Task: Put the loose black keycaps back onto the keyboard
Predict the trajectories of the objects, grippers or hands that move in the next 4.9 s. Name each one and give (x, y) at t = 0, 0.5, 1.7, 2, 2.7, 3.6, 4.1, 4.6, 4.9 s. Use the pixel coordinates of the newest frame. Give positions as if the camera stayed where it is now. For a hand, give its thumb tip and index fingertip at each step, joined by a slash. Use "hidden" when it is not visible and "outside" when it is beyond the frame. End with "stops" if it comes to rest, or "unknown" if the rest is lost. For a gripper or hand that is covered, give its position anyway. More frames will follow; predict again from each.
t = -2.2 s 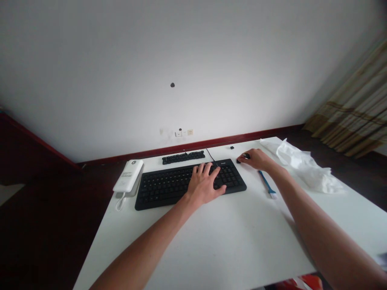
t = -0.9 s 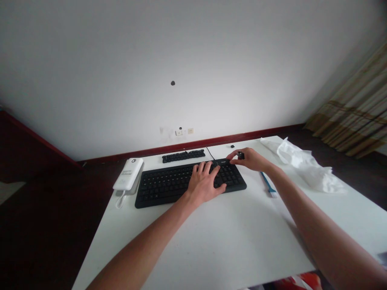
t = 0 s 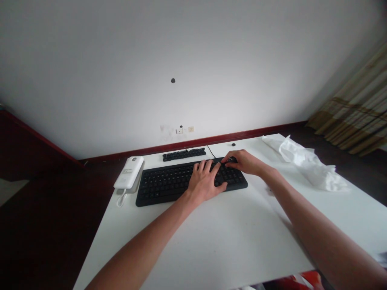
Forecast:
black-handled screwdriver: (233, 160) (238, 156) (230, 151) (228, 153) (231, 152) (230, 153) (237, 144) (245, 139) (242, 143)
right hand: (227, 164)/(223, 163) (227, 160)/(227, 159) (220, 139)/(233, 147) (217, 143)/(228, 151) (218, 146)/(229, 156) (218, 148)/(229, 157) (227, 132)/(237, 142) (239, 141)/(236, 139) (238, 147)/(233, 141)

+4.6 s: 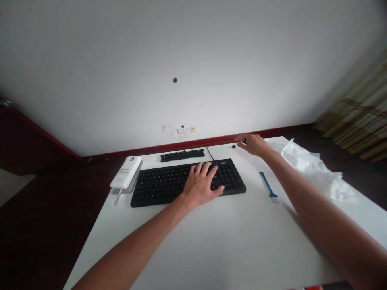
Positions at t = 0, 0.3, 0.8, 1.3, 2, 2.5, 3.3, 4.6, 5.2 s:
small black keycap: (233, 147) (233, 147) (233, 146) (232, 151) (227, 164) (227, 165) hidden hidden hidden
black-handled screwdriver: (246, 141) (243, 145) (247, 141) (247, 142) (232, 156) (231, 157) (234, 145) (230, 153) (233, 153)
right hand: (239, 143)/(236, 140) (238, 149)/(233, 143) (234, 148)/(232, 146) (234, 155)/(230, 152) (230, 166)/(227, 165) (230, 167)/(229, 166) (221, 153)/(226, 152) (220, 142)/(230, 149) (222, 145)/(231, 154)

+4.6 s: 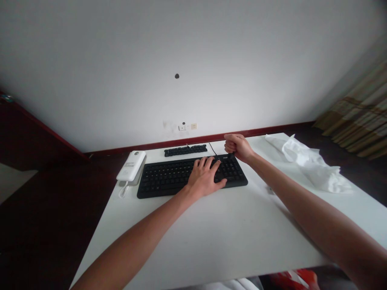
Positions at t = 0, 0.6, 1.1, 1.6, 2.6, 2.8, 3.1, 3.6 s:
black-handled screwdriver: (233, 147) (237, 147) (237, 148) (237, 150) (240, 149) (245, 156) (238, 174) (235, 171)
left hand: (227, 179)/(221, 161) (226, 179)/(220, 161) (226, 179)/(221, 162) (227, 179)/(226, 165) (235, 205)/(226, 180) (233, 203)/(223, 180) (231, 200)/(223, 180) (229, 196)/(224, 181)
right hand: (225, 136)/(234, 144) (226, 139)/(235, 148) (228, 142)/(234, 151) (226, 144)/(233, 153) (233, 148)/(232, 152) (244, 157)/(230, 156) (239, 174)/(227, 177) (236, 170)/(225, 171)

